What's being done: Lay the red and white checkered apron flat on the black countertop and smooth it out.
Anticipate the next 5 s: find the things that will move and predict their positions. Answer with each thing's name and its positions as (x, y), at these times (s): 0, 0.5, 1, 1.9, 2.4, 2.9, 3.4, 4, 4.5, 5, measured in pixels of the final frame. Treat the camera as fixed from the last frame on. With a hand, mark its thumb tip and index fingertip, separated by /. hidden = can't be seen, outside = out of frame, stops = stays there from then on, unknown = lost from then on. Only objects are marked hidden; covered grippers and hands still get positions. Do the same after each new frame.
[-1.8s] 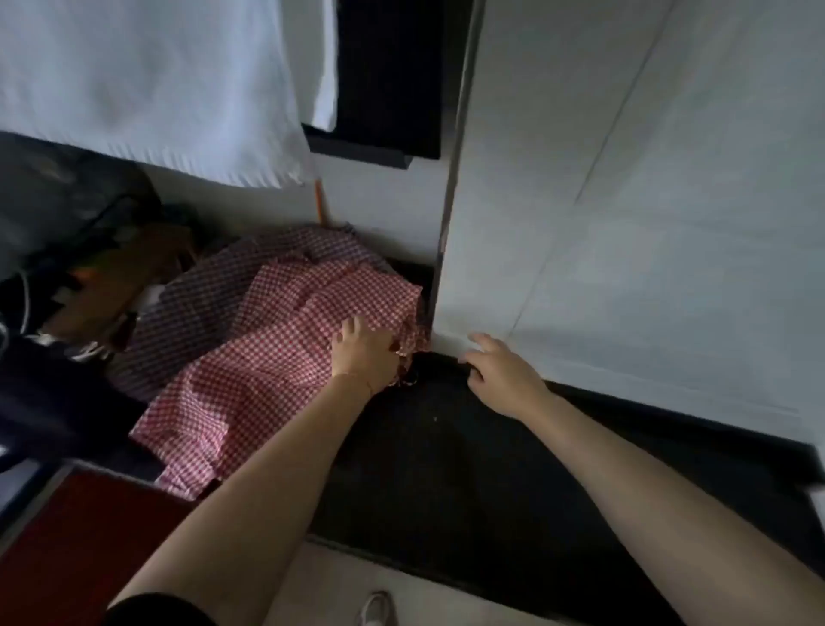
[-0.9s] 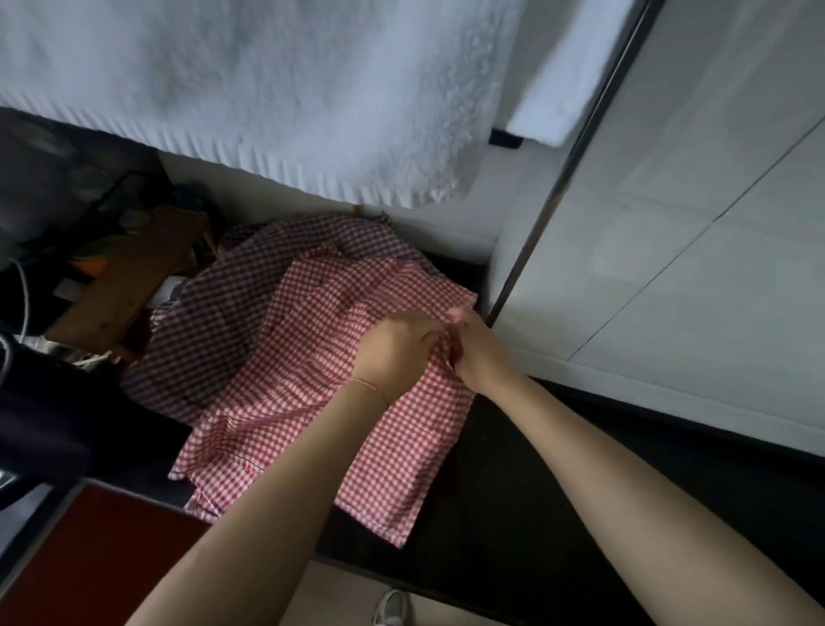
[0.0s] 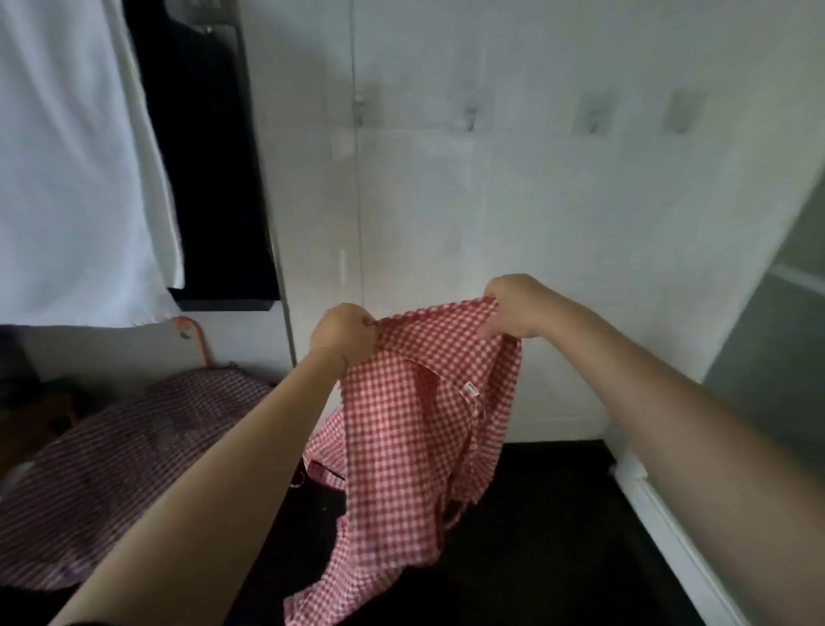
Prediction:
red and white checkered apron: (410, 439) (617, 415) (537, 404) (517, 551) (486, 550) (449, 565) (460, 563) (454, 575) (461, 541) (473, 562)
left hand: (379, 323)/(379, 335) (499, 271)/(470, 283) (432, 275)/(414, 276) (460, 513)/(447, 505) (446, 548)/(415, 525) (431, 523)/(404, 479) (410, 514)/(381, 504) (395, 504)/(391, 486) (383, 478)/(383, 476) (418, 517)/(405, 516)
right hand: (477, 331)/(492, 318) (629, 285)/(649, 285) (632, 274)/(652, 280) (554, 517)/(554, 489) (512, 518)/(534, 511) (474, 510)/(478, 505) (595, 493)/(614, 501) (485, 494)/(488, 481) (510, 440)/(520, 446) (489, 455)/(496, 466)

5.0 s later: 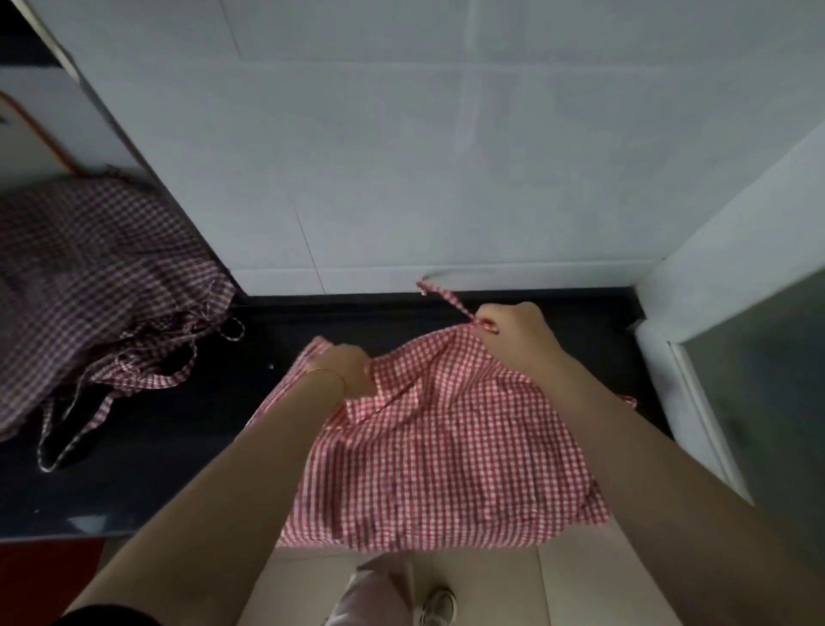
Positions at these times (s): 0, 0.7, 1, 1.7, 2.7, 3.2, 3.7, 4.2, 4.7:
red and white checkered apron: (438, 445) (467, 445) (450, 450) (440, 412) (455, 428) (430, 427) (411, 422) (410, 406) (427, 412)
left hand: (375, 389)/(361, 385) (375, 404)/(364, 389) (347, 360)/(332, 365) (330, 352)/(324, 349) (372, 440)/(366, 446) (294, 357)/(289, 350) (326, 350)/(317, 350) (308, 327)/(318, 315) (335, 372)/(315, 336)
right hand: (473, 324)/(481, 337) (508, 328)/(534, 342) (535, 365)/(537, 362) (521, 352)/(532, 352) (501, 442)/(513, 430) (412, 349)/(408, 351) (351, 335)/(351, 339) (378, 328)/(377, 330) (395, 395)/(412, 332)

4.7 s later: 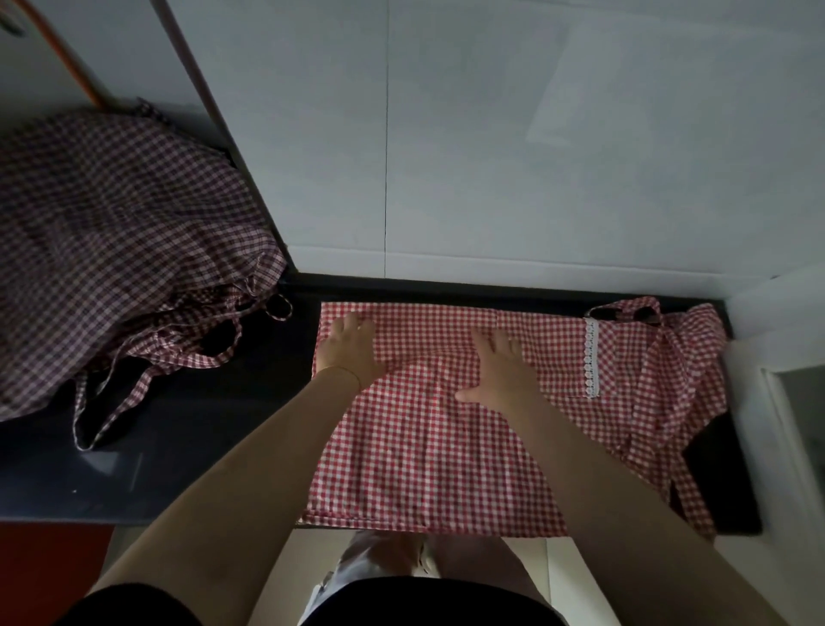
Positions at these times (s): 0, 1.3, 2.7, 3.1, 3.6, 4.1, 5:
red and white checkered apron: (490, 419) (507, 442) (489, 466) (497, 448) (468, 453) (431, 435) (433, 428)
left hand: (391, 366)/(370, 322) (306, 498)/(297, 511) (296, 511)/(290, 546) (316, 522)/(318, 536) (392, 480)/(386, 424) (400, 419)/(374, 386) (523, 402)/(495, 363)
right hand: (455, 397)/(476, 327) (376, 542)/(384, 514) (365, 550)/(381, 554) (414, 537)/(412, 560) (448, 504)/(455, 495) (560, 455)/(562, 445) (633, 370)/(614, 355)

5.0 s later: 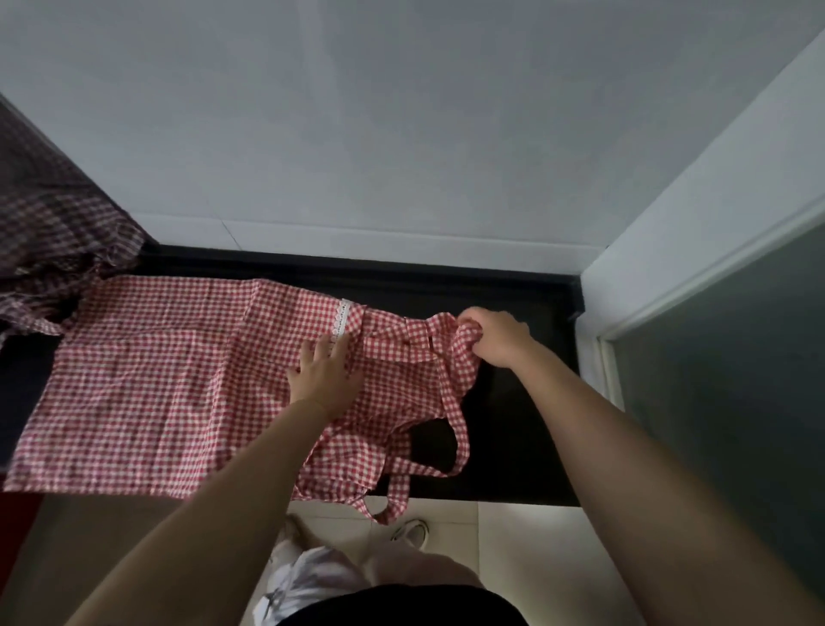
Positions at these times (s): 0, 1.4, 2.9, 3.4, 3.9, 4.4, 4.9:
red and white checkered apron: (258, 387) (239, 375) (254, 395) (260, 386) (251, 384) (254, 381) (274, 383)
left hand: (363, 368)/(343, 332) (357, 333)/(347, 310) (374, 385)/(367, 360) (415, 348)/(423, 339) (393, 352)/(384, 356) (381, 337)/(379, 343) (380, 391)/(342, 331)
right hand: (470, 337)/(459, 324) (448, 284)/(443, 286) (466, 374)/(486, 367) (436, 354)/(445, 366) (509, 349)/(520, 350) (448, 374)/(467, 352) (533, 337)/(536, 348)

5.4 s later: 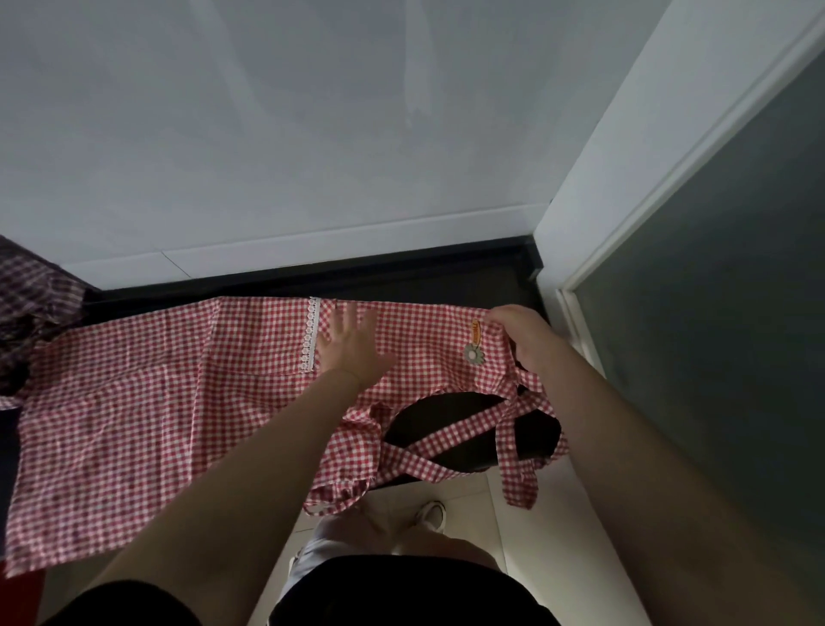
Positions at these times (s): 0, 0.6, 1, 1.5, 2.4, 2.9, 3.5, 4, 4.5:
left hand: (395, 352)/(370, 305) (461, 317)/(465, 320) (465, 312)/(466, 321) (413, 315)/(410, 292) (366, 400)/(341, 345) (364, 442)/(336, 373) (314, 452)/(317, 411) (311, 483)/(319, 451) (300, 476)/(308, 467)
right hand: (481, 321)/(479, 326) (481, 314)/(476, 316) (464, 319)/(467, 315) (519, 308)/(523, 316) (412, 427)/(429, 407) (388, 411)/(404, 424) (379, 458)/(380, 467) (406, 457)/(407, 462) (382, 445)/(387, 461)

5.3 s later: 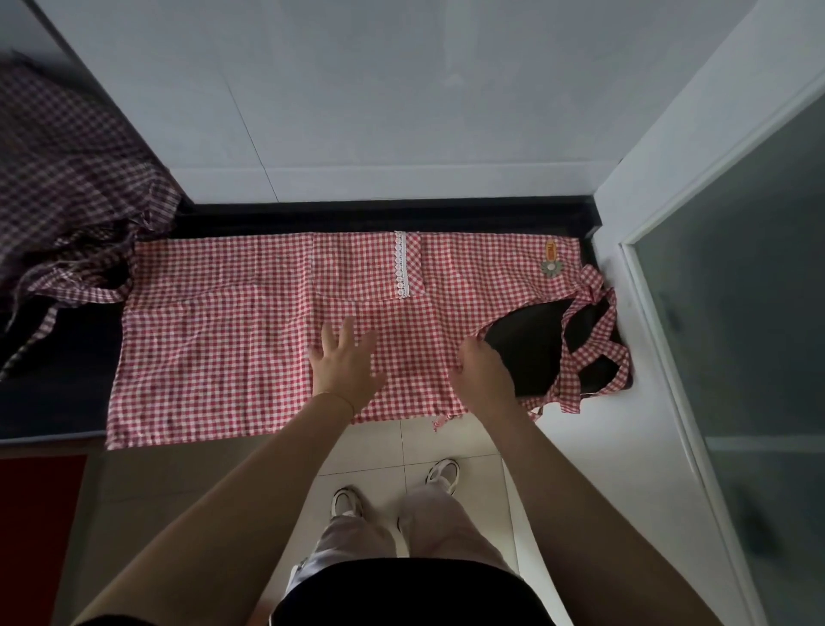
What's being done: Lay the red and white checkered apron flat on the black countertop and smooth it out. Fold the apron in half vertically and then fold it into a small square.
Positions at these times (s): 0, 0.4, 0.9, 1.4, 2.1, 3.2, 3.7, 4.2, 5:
red and white checkered apron: (361, 323) (362, 322) (394, 342) (408, 328) (391, 337) (361, 329) (367, 294) (387, 285) (385, 280)
left hand: (387, 374)/(374, 334) (397, 398)/(374, 328) (362, 320)/(342, 300) (401, 352)/(373, 284) (326, 443)/(310, 373) (224, 412)/(236, 400) (229, 308)/(218, 309) (232, 270)/(229, 277) (233, 257)/(231, 249)
right hand: (454, 365)/(462, 357) (470, 378)/(476, 381) (497, 335)/(498, 330) (474, 346)/(498, 281) (390, 455)/(383, 386) (391, 397)/(388, 389) (435, 310)/(440, 306) (421, 255)/(421, 267) (413, 244)/(417, 243)

